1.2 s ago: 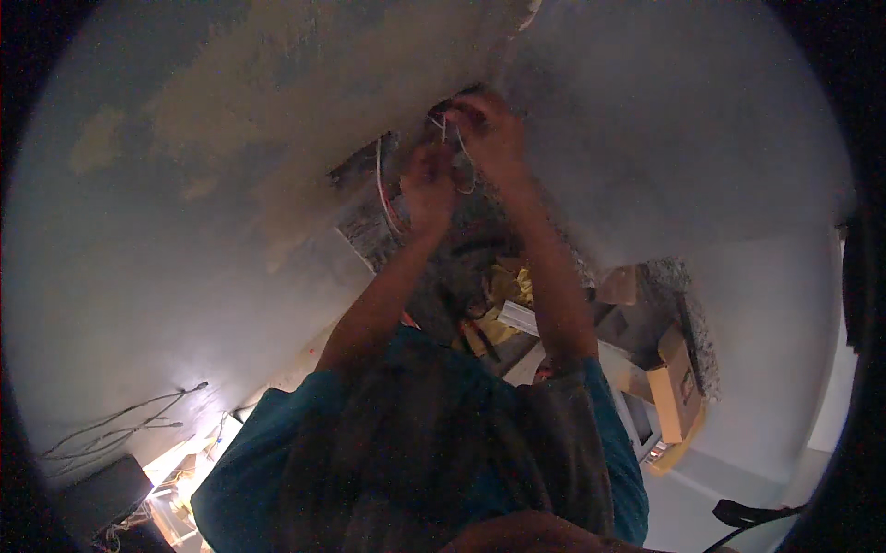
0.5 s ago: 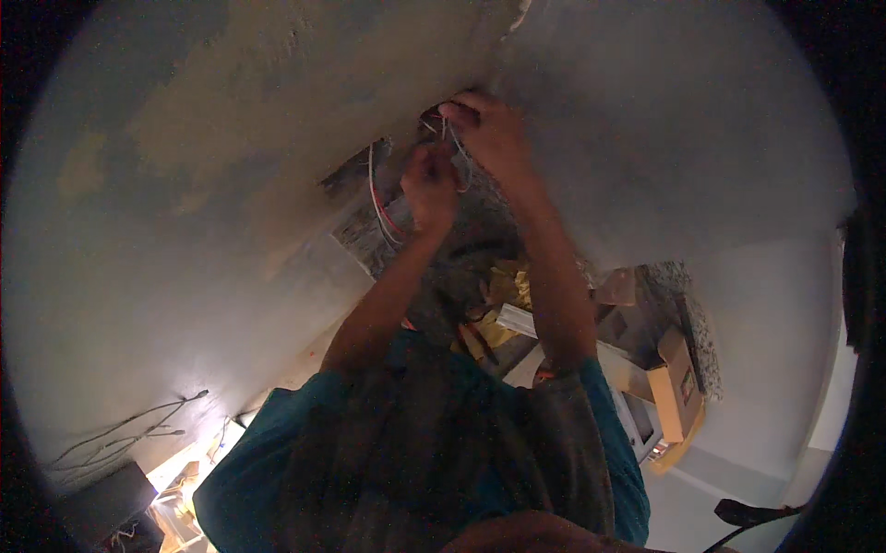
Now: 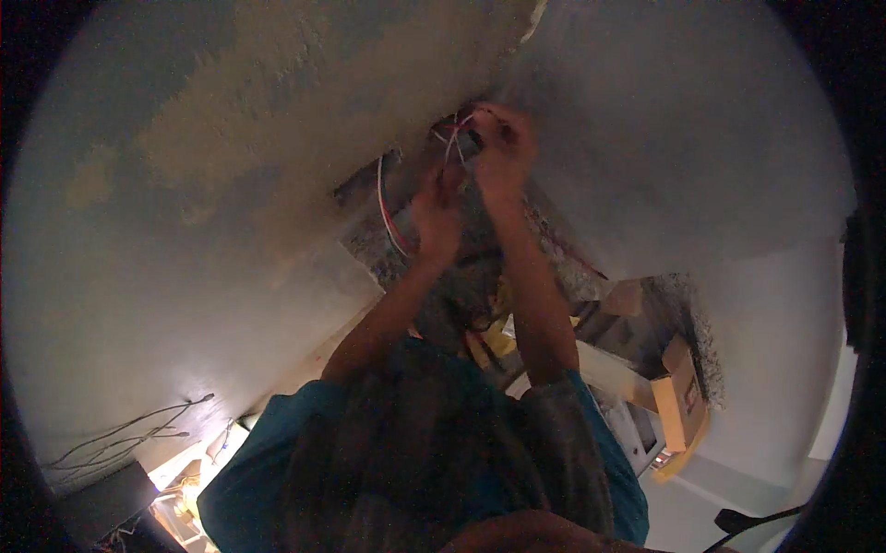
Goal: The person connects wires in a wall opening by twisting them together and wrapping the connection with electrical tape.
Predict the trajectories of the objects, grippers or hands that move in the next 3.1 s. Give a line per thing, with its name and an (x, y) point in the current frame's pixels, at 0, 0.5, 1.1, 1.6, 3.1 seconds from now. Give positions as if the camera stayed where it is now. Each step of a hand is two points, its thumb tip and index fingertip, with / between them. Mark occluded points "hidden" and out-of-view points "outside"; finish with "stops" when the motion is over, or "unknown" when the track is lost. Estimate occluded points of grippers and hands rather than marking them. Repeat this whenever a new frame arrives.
white electrical wire: (465, 122) (499, 111) (509, 104) (522, 120) (479, 203)
red and white wire bundle: (447, 158) (477, 162) (489, 164) (504, 181) (499, 207)
left hand: (457, 172)/(451, 163) (467, 170)/(467, 162) (463, 152)/(469, 150) (439, 128)/(473, 139) (472, 166)/(471, 153)
right hand: (480, 117)/(483, 110) (515, 115)/(520, 111) (528, 113)/(529, 106) (543, 138)/(549, 136) (514, 290)/(517, 284)

